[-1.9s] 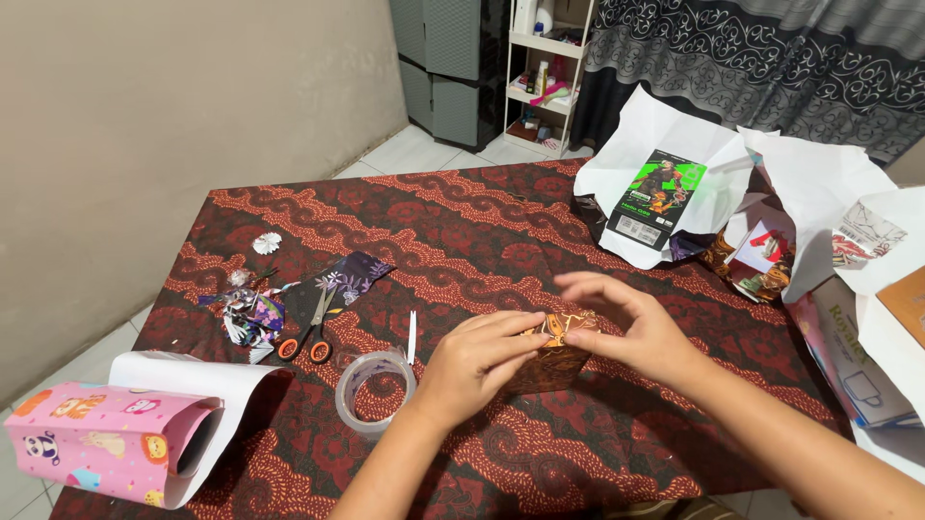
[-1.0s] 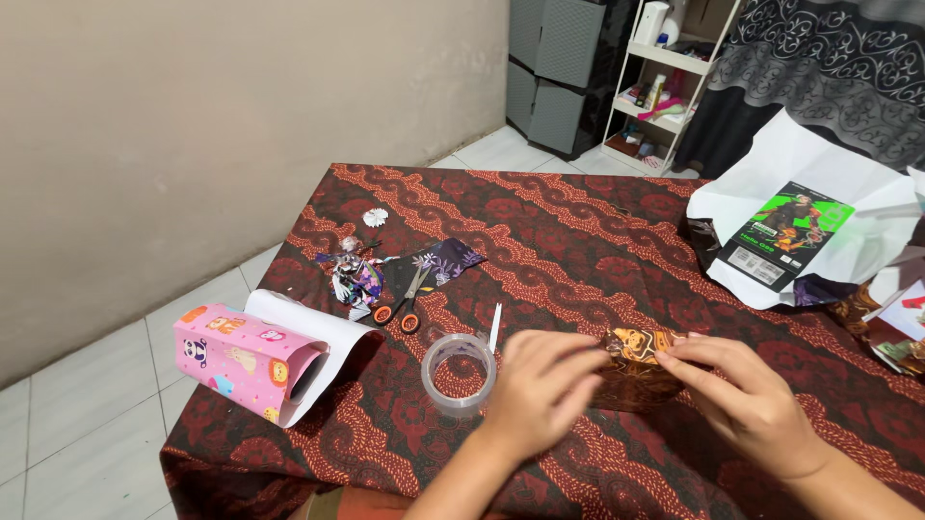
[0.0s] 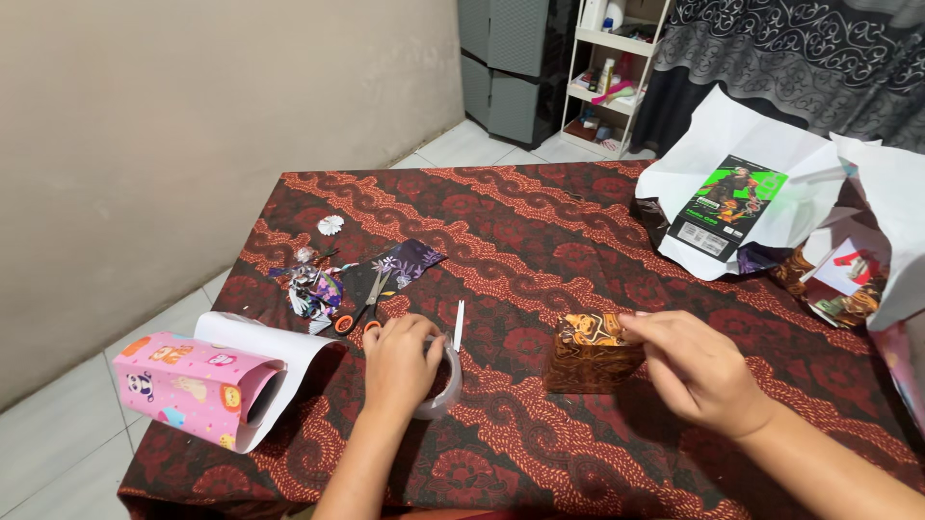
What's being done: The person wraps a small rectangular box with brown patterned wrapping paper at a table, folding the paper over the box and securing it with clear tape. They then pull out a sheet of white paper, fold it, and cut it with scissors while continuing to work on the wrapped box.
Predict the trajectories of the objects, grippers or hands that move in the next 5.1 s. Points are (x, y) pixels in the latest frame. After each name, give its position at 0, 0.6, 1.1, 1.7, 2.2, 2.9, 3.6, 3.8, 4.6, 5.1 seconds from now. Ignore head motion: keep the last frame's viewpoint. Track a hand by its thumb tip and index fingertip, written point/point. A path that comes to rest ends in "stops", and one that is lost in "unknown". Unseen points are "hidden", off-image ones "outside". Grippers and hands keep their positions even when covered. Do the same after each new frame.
left hand: (442, 339)/(435, 341) (442, 335)/(436, 335) (447, 330)/(437, 338) (441, 329)/(433, 339) (453, 339)/(444, 342) (455, 341)/(452, 336) (477, 349)/(473, 343) (463, 337)/(457, 342) (586, 335)/(584, 314) (590, 315)/(593, 315)
right hand: (652, 350)/(632, 320) (649, 343)/(643, 330) (649, 346)/(641, 336) (648, 348)/(642, 335) (648, 351)/(640, 339) (649, 350)/(642, 338) (649, 351)/(644, 339) (653, 346)/(643, 335) (638, 325)/(615, 302) (630, 315)/(617, 320)

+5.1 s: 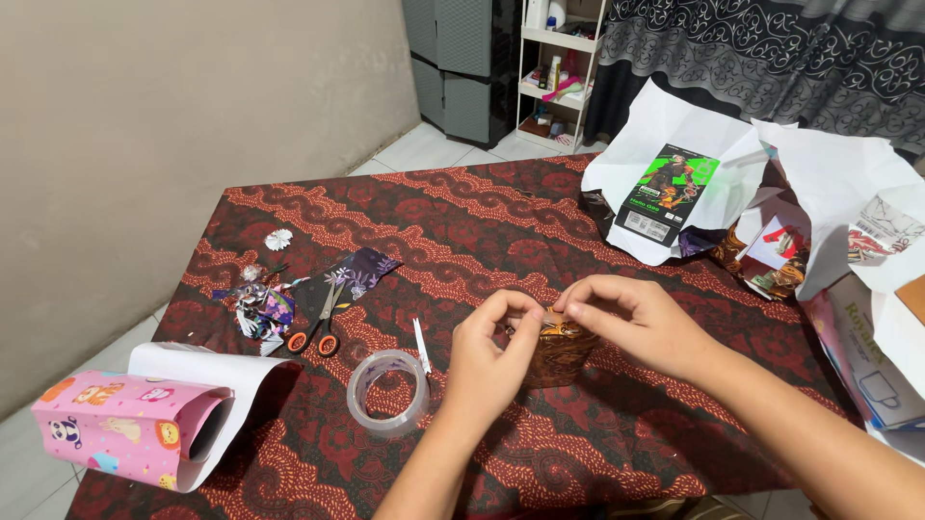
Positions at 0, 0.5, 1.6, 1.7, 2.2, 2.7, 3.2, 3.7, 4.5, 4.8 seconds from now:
small piece of clear tape: (552, 316) (553, 316) (564, 338) (564, 338) (565, 339) (562, 341) (563, 341) (559, 336) hidden hidden
left hand: (535, 314)/(539, 313) (539, 319)/(542, 308) (553, 336)/(546, 336) (553, 338)/(546, 338) (551, 343)/(544, 339) (546, 335)/(539, 338) (548, 337)/(539, 337) (545, 336)/(524, 319) (546, 342)/(546, 322) (538, 341)/(539, 314)
right hand: (574, 310)/(564, 316) (576, 320)/(571, 320) (585, 348)/(588, 342) (585, 350)/(590, 344) (586, 351)/(594, 349) (586, 351)/(593, 346) (582, 355)/(587, 344) (571, 340)/(597, 313) (581, 340)/(566, 317) (580, 348)/(577, 303)

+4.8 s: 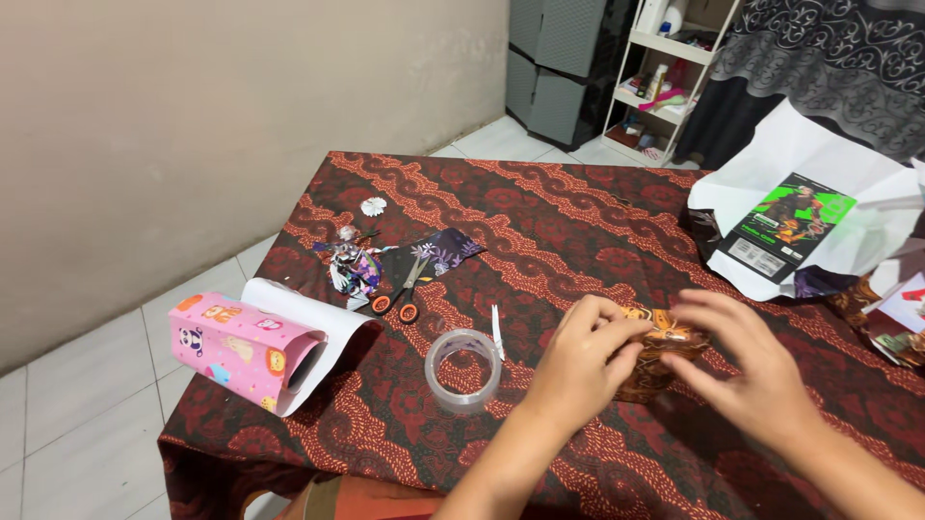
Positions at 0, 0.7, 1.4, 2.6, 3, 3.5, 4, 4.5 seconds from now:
box wrapped in brown patterned paper: (650, 354) (675, 354) (658, 368) (680, 342) (685, 376) (653, 387) (645, 392) (643, 382)
narrow paper strip, white with a dark side: (497, 332) (497, 332) (497, 329) (562, 306) (570, 326) hidden hidden hidden
left hand: (641, 347)/(649, 319) (533, 355)/(536, 340) (492, 311)/(468, 302) (562, 296)/(561, 297) (580, 324)/(581, 321) (582, 348)/(579, 339) (603, 372)/(605, 363) (610, 388)/(613, 377)
right hand: (678, 364)/(687, 317) (705, 339)/(687, 332) (680, 352)/(666, 358) (720, 371)/(707, 349) (724, 373)/(725, 355) (698, 386)/(692, 369) (677, 391)/(673, 373) (674, 382)/(671, 336)

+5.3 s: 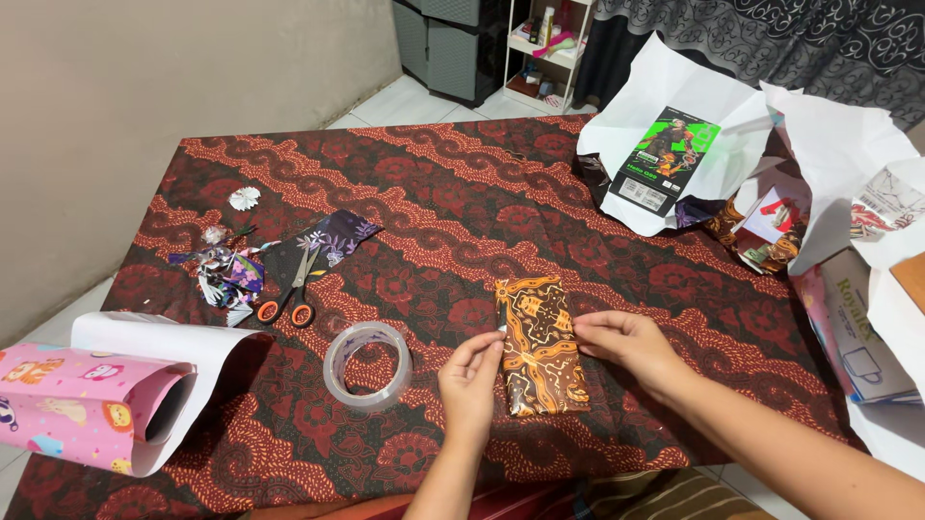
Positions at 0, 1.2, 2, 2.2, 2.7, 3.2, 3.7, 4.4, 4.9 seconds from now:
narrow paper strip, white with a dark side: (503, 331) (534, 324) (558, 306) (556, 302) (533, 307) (531, 304) (538, 303) stops
left hand: (498, 347)/(499, 335) (519, 328)/(513, 320) (533, 325)/(537, 311) (531, 321)/(532, 309) (522, 316)/(523, 300) (526, 314)/(525, 301) (527, 311)/(526, 296) (532, 319)/(531, 310) (539, 324)/(535, 318)
right hand: (589, 330)/(577, 322) (554, 329)/(545, 329) (558, 308)/(554, 306) (559, 308)/(559, 296) (555, 313)/(544, 300) (553, 314)/(538, 304) (552, 311)/(544, 285) (561, 312)/(553, 278) (557, 315)/(551, 293)

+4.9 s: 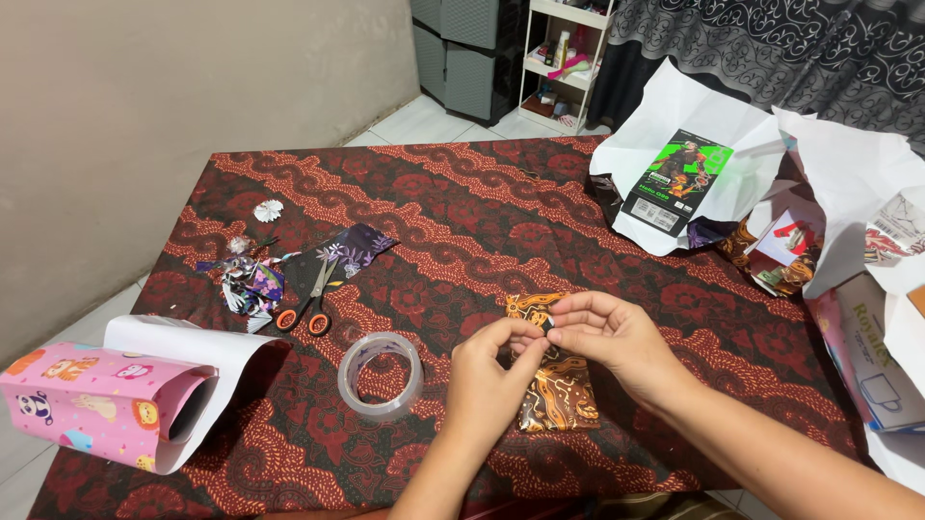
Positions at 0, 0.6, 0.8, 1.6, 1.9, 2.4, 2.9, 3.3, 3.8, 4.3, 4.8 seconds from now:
narrow paper strip, white with a dark side: (548, 326) (548, 327) (551, 327) (552, 343) (548, 353) stops
left hand: (543, 343)/(540, 336) (541, 340)/(538, 329) (541, 339)/(543, 327) (546, 341)/(544, 345) (542, 346)/(533, 351) (542, 371)/(533, 362) (536, 366)/(528, 363) (539, 365)/(538, 342) stops
right hand: (561, 334)/(555, 311) (561, 338)/(553, 318) (561, 341)/(552, 322) (564, 347)/(554, 344) (556, 353)/(550, 353) (556, 355)/(559, 346) (555, 355)/(556, 352) (555, 356)/(552, 349) (556, 357)/(549, 345) (560, 355)/(550, 346) (565, 361)/(551, 340)

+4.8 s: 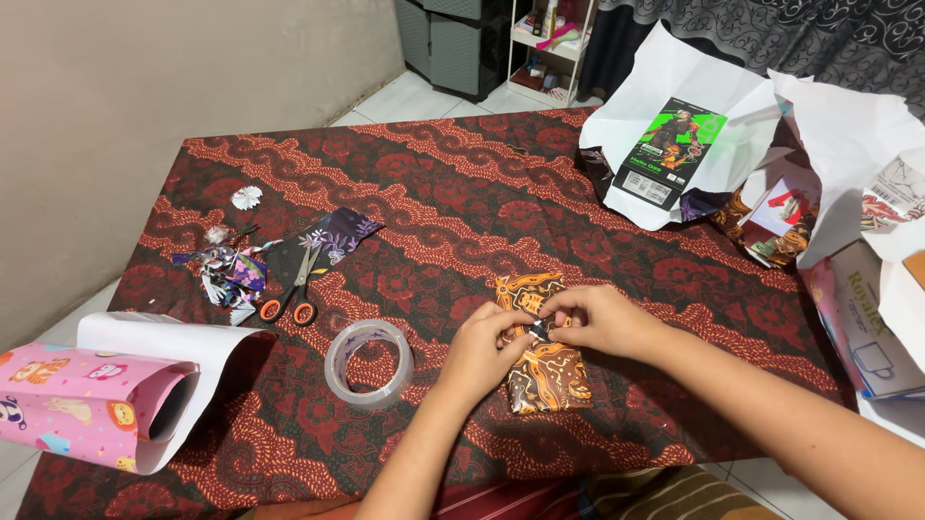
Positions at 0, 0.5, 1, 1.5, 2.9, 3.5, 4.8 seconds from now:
right hand: (556, 338)/(542, 318) (555, 343)/(541, 328) (576, 352)/(545, 332) (580, 360)/(549, 331) (566, 350)/(544, 332) (580, 354)/(543, 334) (546, 330)/(542, 315)

